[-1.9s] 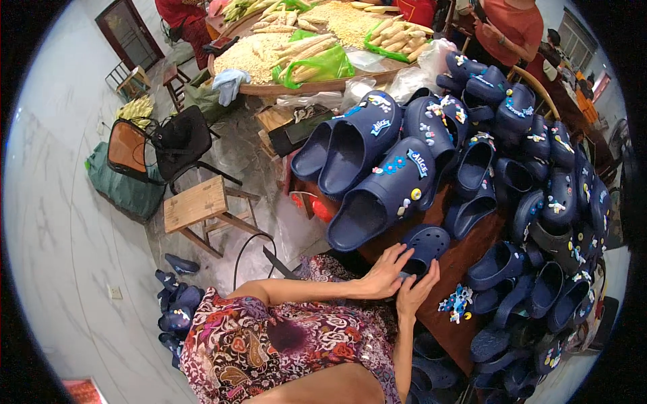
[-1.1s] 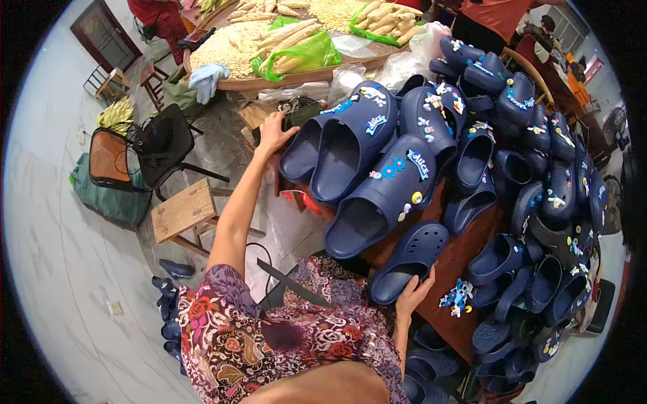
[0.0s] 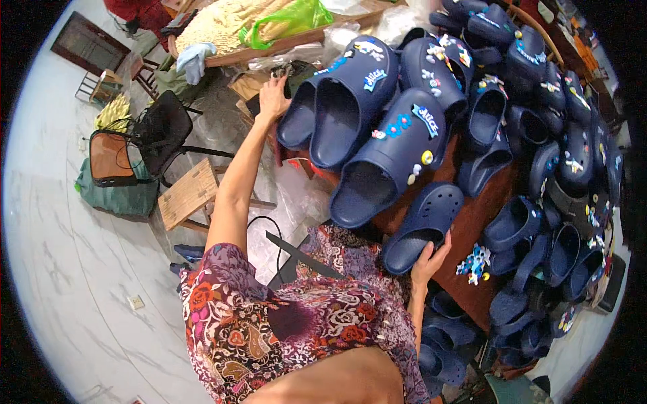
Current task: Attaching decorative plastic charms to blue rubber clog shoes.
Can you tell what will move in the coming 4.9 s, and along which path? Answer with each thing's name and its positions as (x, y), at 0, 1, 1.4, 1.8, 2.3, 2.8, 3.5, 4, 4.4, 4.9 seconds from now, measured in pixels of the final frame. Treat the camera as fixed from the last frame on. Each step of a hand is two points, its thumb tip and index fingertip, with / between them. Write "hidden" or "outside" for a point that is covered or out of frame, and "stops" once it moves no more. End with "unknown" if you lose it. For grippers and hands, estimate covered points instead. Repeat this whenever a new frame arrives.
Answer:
plain navy clog: (423, 228) (424, 227) (425, 229) (425, 226) (425, 224) (425, 224) (416, 212) (419, 212) (420, 216) (416, 217)
smartphone: (280, 73) (284, 82) (292, 82) (289, 71) (271, 79) hidden hidden hidden hidden hidden
left hand: (295, 95)/(285, 76) (290, 102)/(264, 84) (299, 96)/(273, 80) (279, 80)/(277, 68) (276, 83)/(270, 67) (360, 160)/(370, 157) (398, 265)/(421, 261) (403, 258)/(420, 250) (399, 234)/(416, 210) (386, 224)/(404, 199)
right hand: (431, 242)/(448, 230) (434, 240)/(449, 228) (434, 243)/(450, 231) (426, 243)/(443, 233) (434, 253)/(450, 245) (452, 270)/(476, 273) (457, 260)/(476, 262) (465, 255)/(477, 253) (460, 201)/(469, 190) (472, 219)/(478, 212)

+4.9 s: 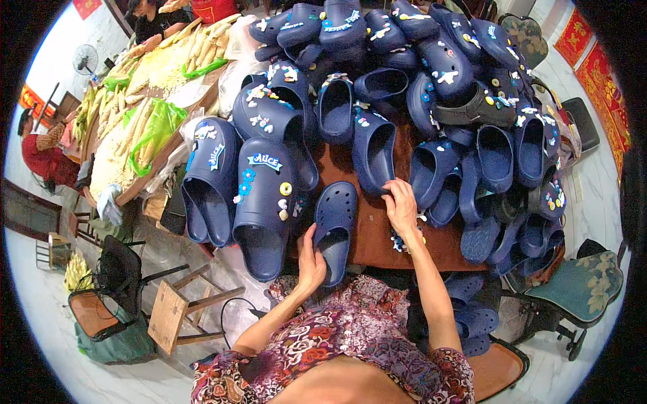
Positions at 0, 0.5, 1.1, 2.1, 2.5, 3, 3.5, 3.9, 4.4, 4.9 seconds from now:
plain navy clog: (335, 230) (330, 231) (380, 239) (458, 298) (459, 292) stops
navy clog with charms: (374, 151) (369, 193) (377, 183) (366, 193) (360, 213) (357, 221) (356, 219) (356, 222) (354, 231) (353, 229)
Alice banner charm: hidden (385, 173) (385, 173) (385, 173) (385, 173) (376, 193) hidden hidden hidden (396, 208)
left hand: (315, 253)/(313, 225) (315, 257)/(307, 231) (343, 269)/(359, 245) (362, 257)/(372, 241) (358, 276)/(363, 270) (354, 204)/(335, 191) (348, 196)/(336, 187) (343, 199)/(339, 192) (343, 210)/(335, 200) (331, 205)/(336, 201)
right hand: (386, 196)/(387, 188) (371, 253)/(372, 245) (389, 268)/(401, 239) (461, 304)/(477, 292) (434, 264)/(437, 257) (366, 196)/(386, 191) (368, 187)/(382, 188) (370, 191)/(382, 191) (368, 206)/(383, 204) (388, 206)/(386, 207)

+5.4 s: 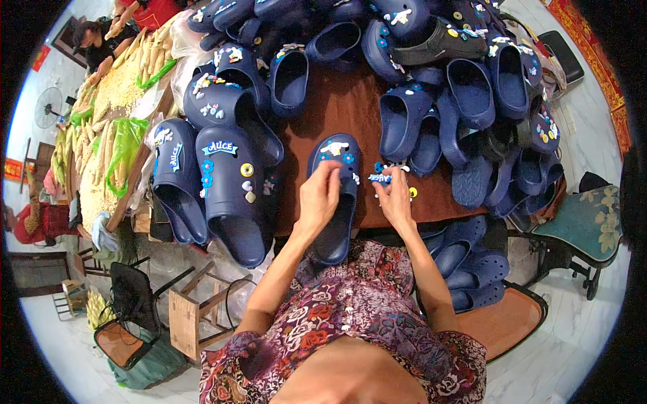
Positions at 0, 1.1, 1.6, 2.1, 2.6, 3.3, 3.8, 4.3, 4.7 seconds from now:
navy clog with charms: (338, 197) (333, 198) (334, 197) (335, 197) (331, 184) (334, 197) (335, 197) (330, 192) (330, 192)
left hand: (335, 171)/(336, 166) (332, 177)/(308, 181) (319, 173)/(309, 177) (308, 172)/(304, 178) (377, 178)/(371, 176) (329, 168)/(304, 171) (316, 165)/(309, 170) (369, 163)/(359, 162) (388, 180)/(388, 173)
right hand: (377, 183)/(386, 173) (356, 176)/(365, 183) (357, 174)/(362, 180) (389, 176)/(386, 176) (407, 184)/(406, 174) (347, 157)/(364, 158) (353, 150)/(361, 154) (402, 180)/(409, 174) (402, 159)/(404, 156)

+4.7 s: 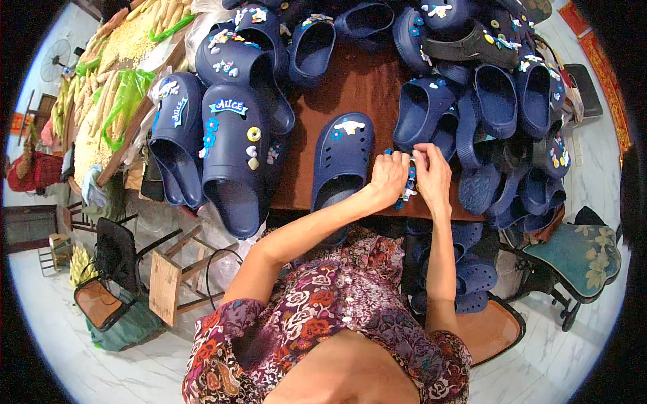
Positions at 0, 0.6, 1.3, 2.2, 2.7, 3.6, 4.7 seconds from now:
navy clog with charms: (341, 172) (339, 179) (341, 180) (343, 170) (341, 169) (404, 212) (462, 306)
white puppy charm: (350, 126) (344, 125) (345, 127) (416, 167) hidden hidden hidden
left hand: (398, 169)/(399, 163) (344, 137)/(317, 126) (326, 128)/(322, 127) (396, 173)/(401, 161) (349, 186)/(341, 142) (362, 212)/(372, 183) (362, 198)/(369, 188)
right hand: (417, 151)/(419, 149) (346, 134)/(353, 121) (345, 129)/(355, 117) (415, 172)/(418, 161) (385, 177)/(393, 165) (399, 212)/(401, 190) (473, 320)/(490, 304)

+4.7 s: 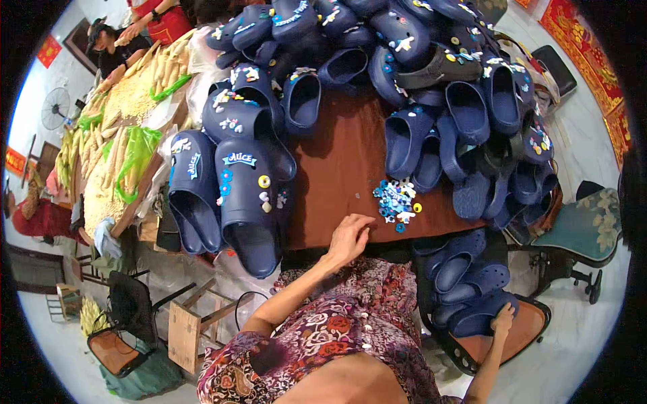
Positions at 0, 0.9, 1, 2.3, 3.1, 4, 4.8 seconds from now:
navy clog with charms: (482, 313) (499, 292) stops
navy clog with charms: (407, 140) (410, 141) (411, 141) (344, 209) (342, 217) stops
blue flower charm: hidden hidden hidden (324, 179) (327, 200) hidden hidden
left hand: (366, 230)/(371, 220) (349, 225)/(355, 215) (349, 225)/(356, 215) (303, 197)/(310, 188) (337, 198)/(315, 197) (320, 187)/(317, 194) (338, 176)/(324, 181)
right hand: (497, 324)/(510, 304) (401, 162)/(428, 145) (400, 156)/(428, 141) (358, 238)/(373, 213) (351, 204)/(369, 195) (356, 193)/(371, 194) (366, 192)/(372, 192)

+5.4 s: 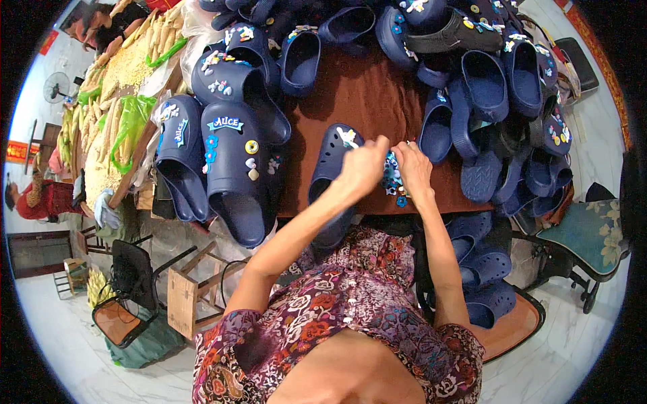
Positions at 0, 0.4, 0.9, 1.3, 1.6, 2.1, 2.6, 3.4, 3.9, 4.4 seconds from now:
navy clog with charms: (436, 128) (436, 128) (436, 128) (436, 128) (436, 128) (436, 128) (437, 129) (432, 118) (427, 116) (442, 118)
white bunny charm: (348, 137) (348, 137) (344, 132) (339, 133) (367, 128) hidden hidden hidden hidden hidden
left hand: (379, 154)/(377, 149) (392, 174)/(393, 164) (370, 196)/(376, 182) (370, 198)/(375, 186) (372, 200)/(377, 190) (369, 187)/(372, 178) (422, 168)/(424, 151) (421, 148)/(422, 141) (415, 146)/(415, 138) (442, 155)/(444, 146)
right hand: (396, 148)/(401, 151) (393, 138)/(397, 138) (337, 142)/(355, 128) (342, 141)/(350, 133) (371, 135)/(373, 132) (429, 163)/(431, 154) (459, 144)/(472, 127) (469, 133)/(476, 123) (469, 128)/(475, 124) (464, 132)/(470, 128)

